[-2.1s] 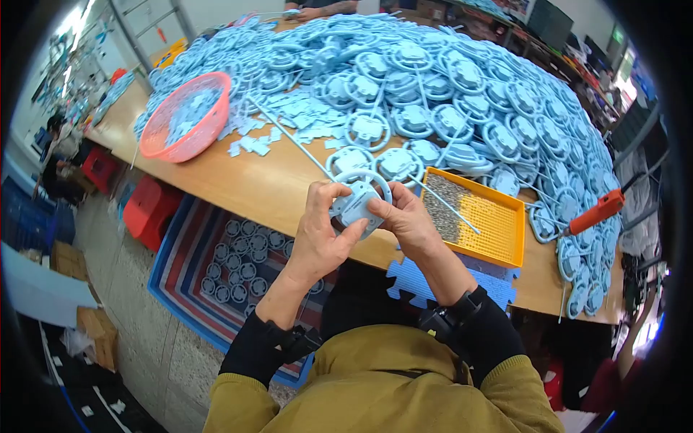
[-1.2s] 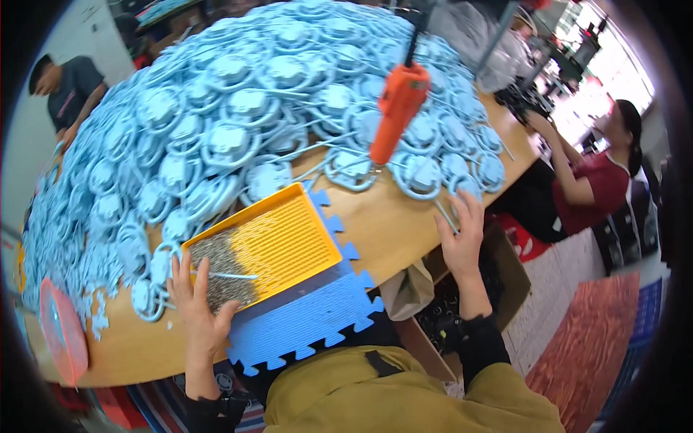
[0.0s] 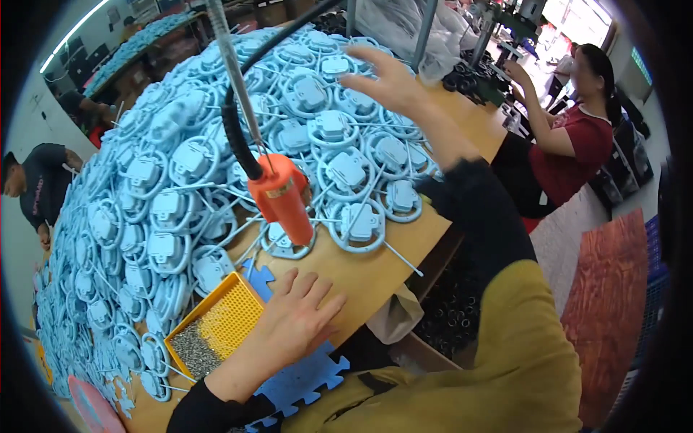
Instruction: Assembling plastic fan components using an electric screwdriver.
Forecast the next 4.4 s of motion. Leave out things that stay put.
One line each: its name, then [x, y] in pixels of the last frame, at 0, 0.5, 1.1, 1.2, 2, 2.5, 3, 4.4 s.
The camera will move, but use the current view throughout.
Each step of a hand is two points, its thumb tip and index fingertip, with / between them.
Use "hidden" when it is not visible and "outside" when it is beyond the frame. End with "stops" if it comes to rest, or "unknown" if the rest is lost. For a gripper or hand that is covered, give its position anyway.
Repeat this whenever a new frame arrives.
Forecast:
light blue plastic wheel with rod: [358, 225] [348, 217] [372, 226] [391, 247] [68, 318] hidden hidden hidden
light blue plastic wheel with rod: [445, 187] [443, 189] [464, 197] [444, 196] [110, 212] hidden hidden hidden
light blue plastic wheel with rod: hidden hidden hidden hidden hidden hidden [281, 193] [71, 254]
left hand: [333, 333]/[343, 297] [348, 238]/[366, 202] [361, 243]/[382, 205] [378, 266]/[405, 224] [82, 321]/[60, 294] [135, 317]/[108, 291] [282, 237]/[290, 183] [77, 251]/[59, 244]
right hand: [340, 82]/[348, 53] [436, 206]/[438, 174] [456, 200]/[457, 178] [437, 201]/[439, 180] [103, 225]/[123, 185] [373, 251]/[373, 236] [383, 208]/[383, 166] [376, 176]/[375, 146]

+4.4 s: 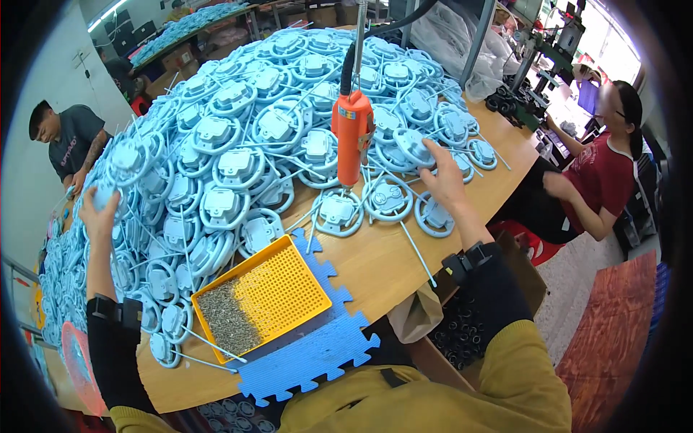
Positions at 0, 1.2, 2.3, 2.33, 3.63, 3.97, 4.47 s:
light blue plastic wheel with rod: [435, 214] [435, 214] [435, 214] [435, 214] [448, 236] [444, 236] [340, 365]
light blue plastic wheel with rod: hidden hidden hidden hidden [340, 115] [130, 176] [146, 316]
left hand: [112, 196]/[94, 186] [393, 215]/[399, 197] [118, 278]/[123, 273] [122, 281]/[121, 274] [325, 137]/[330, 129] [125, 210]/[133, 202] [136, 336]/[141, 334]
right hand: [423, 170]/[425, 143] [429, 171]/[429, 153] [314, 299]/[307, 289] [358, 281]/[360, 268] [430, 252]/[445, 220] [430, 250]/[451, 220] [351, 397]/[328, 349]

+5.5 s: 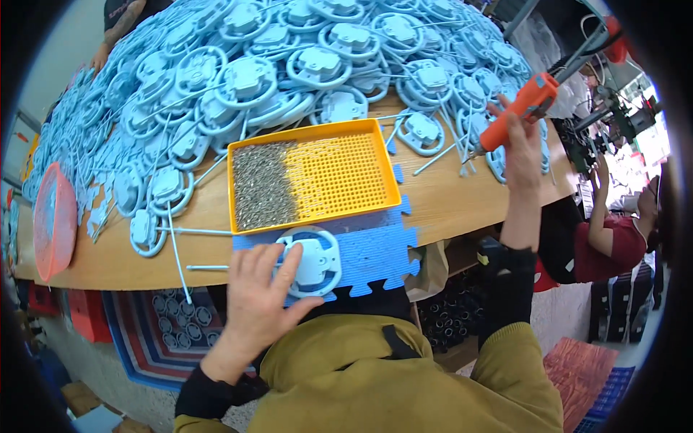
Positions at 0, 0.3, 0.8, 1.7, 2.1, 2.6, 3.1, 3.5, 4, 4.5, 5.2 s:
orange electric screwdriver: [520, 110] [524, 97] [453, 53] [458, 46] [422, 73] [415, 66] [404, 67] [404, 61] [424, 172] [421, 177] [404, 91]
light blue plastic wheel with rod: [307, 262] [316, 260] [317, 264] [315, 260] [313, 259] [316, 256] [318, 257] [319, 255] [325, 252] [324, 251] [211, 318]
left hand: [311, 295]/[293, 246] [327, 281]/[306, 240] [325, 287]/[299, 245] [330, 281]/[299, 239] [316, 176]/[308, 159] [327, 274]/[300, 235] [334, 282]/[307, 240] [334, 276]/[308, 236] [341, 264]/[312, 231] [341, 263]/[311, 233] [219, 336]/[194, 300]
right hand: [514, 115]/[522, 93] [506, 96]/[502, 72] [419, 50]/[422, 43] [431, 38]/[432, 41] [392, 71]/[371, 68] [375, 63]/[376, 62] [360, 67]/[369, 66] [369, 56]/[371, 60] [358, 215]/[350, 190] [332, 228]/[342, 201] [359, 90]/[360, 91]

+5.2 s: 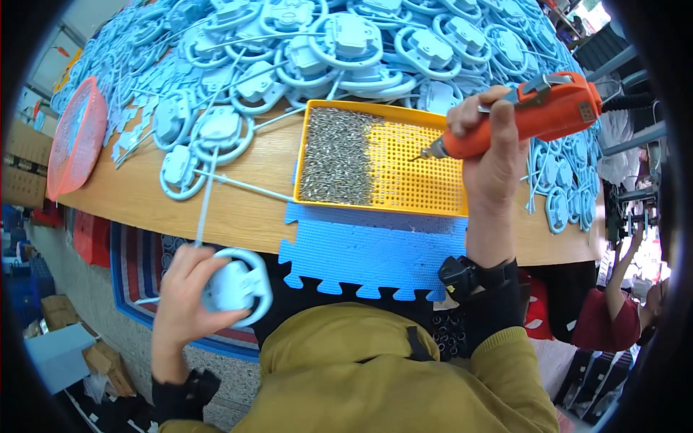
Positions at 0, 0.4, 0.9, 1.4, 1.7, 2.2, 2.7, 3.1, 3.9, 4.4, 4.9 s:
orange electric screwdriver: [520, 115] [503, 101] [498, 104] [495, 105] [511, 108] [463, 218] [458, 212] [456, 229] [508, 124] [499, 124] [534, 173]
light blue plastic wheel with rod: [221, 133] [221, 133] [233, 172] [236, 181] [237, 214] [335, 249] [335, 251] [335, 250] hidden hidden hidden
light blue plastic wheel with rod: [182, 172] [182, 172] [182, 172] [182, 172] [182, 172] [182, 172] [182, 172] [182, 172] [182, 176] [276, 244] [352, 248]
left hand: [238, 308]/[220, 264] [222, 206]/[199, 163] [230, 195]/[211, 150] [233, 206]/[225, 157] [243, 236]/[227, 190] [348, 267]/[335, 219] [348, 268]/[336, 221] [349, 267]/[336, 221] [191, 188]/[163, 157] [284, 280]/[263, 216] [360, 276]/[344, 221]
right hand: [494, 100]/[486, 99] [472, 96]/[457, 94] [476, 102]/[457, 97] [464, 99]/[452, 104] [499, 99]/[474, 98] [425, 259]/[398, 200] [415, 241]/[395, 199] [373, 262]/[385, 211] [477, 113]/[464, 116] [458, 111]/[461, 116] [535, 173]/[485, 151]

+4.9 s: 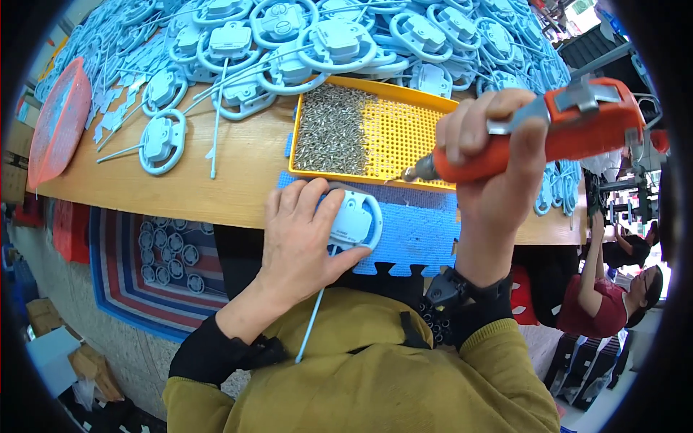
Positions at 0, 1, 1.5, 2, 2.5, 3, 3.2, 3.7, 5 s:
orange electric screwdriver: [536, 130] [467, 121] [518, 117] [499, 105] [520, 168] [497, 181] [498, 176] [552, 149] [551, 139]
light blue plastic wheel with rod: [349, 222] [347, 222] [189, 257] hidden hidden hidden hidden hidden hidden
light blue plastic wheel with rod: [162, 141] [162, 141] [162, 141] [174, 180] [344, 218] [345, 218] [345, 219] [241, 265] hidden
light blue plastic wheel with rod: [337, 44] [337, 44] [337, 44] [337, 44] [337, 44] [337, 44] [337, 44] [337, 44] [335, 231]
left hand: [357, 251]/[342, 192] [356, 249]/[344, 195] [184, 200]/[160, 143] [183, 188]/[171, 151] [365, 242]/[345, 195] [365, 242]/[345, 197] [365, 242]/[346, 197] [267, 280]/[231, 221] [329, 251]/[322, 196]
right hand: [538, 127]/[491, 113] [383, 140]/[389, 142] [496, 101]/[485, 102] [461, 93]/[460, 98] [523, 179]/[467, 147] [433, 208]/[423, 175] [420, 204]/[419, 173] [549, 151]/[505, 119] [579, 149]/[520, 113]

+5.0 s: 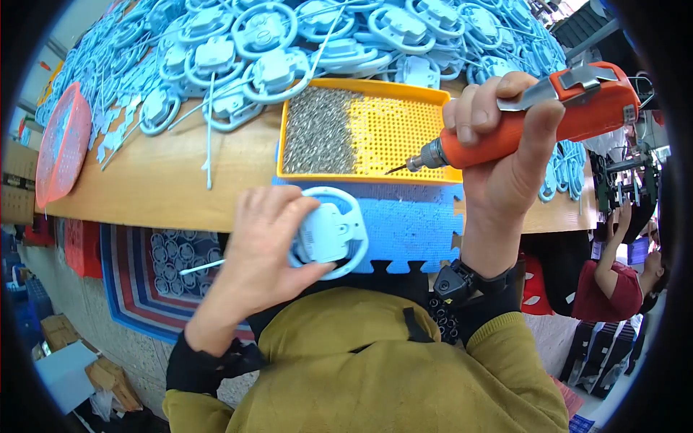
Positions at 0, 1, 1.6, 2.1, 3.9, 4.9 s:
orange electric screwdriver: [536, 115] [459, 151] [486, 77] [476, 83] [471, 66] [521, 80]
light blue plastic wheel with rod: [276, 75] [276, 75] [278, 72] [264, 103] hidden hidden
light blue plastic wheel with rod: [214, 61] [214, 61] [214, 61] [214, 61] [214, 61] [322, 228]
left hand: [322, 252]/[310, 198] [319, 264]/[303, 217] [278, 85]/[266, 52] [262, 132]/[249, 84] [229, 153]/[196, 101] [334, 269]/[342, 197]
right hand: [568, 122]/[500, 91] [419, 181]/[403, 160] [453, 73]/[439, 76] [420, 79]/[426, 86] [441, 56]/[433, 65] [500, 59]/[469, 61]

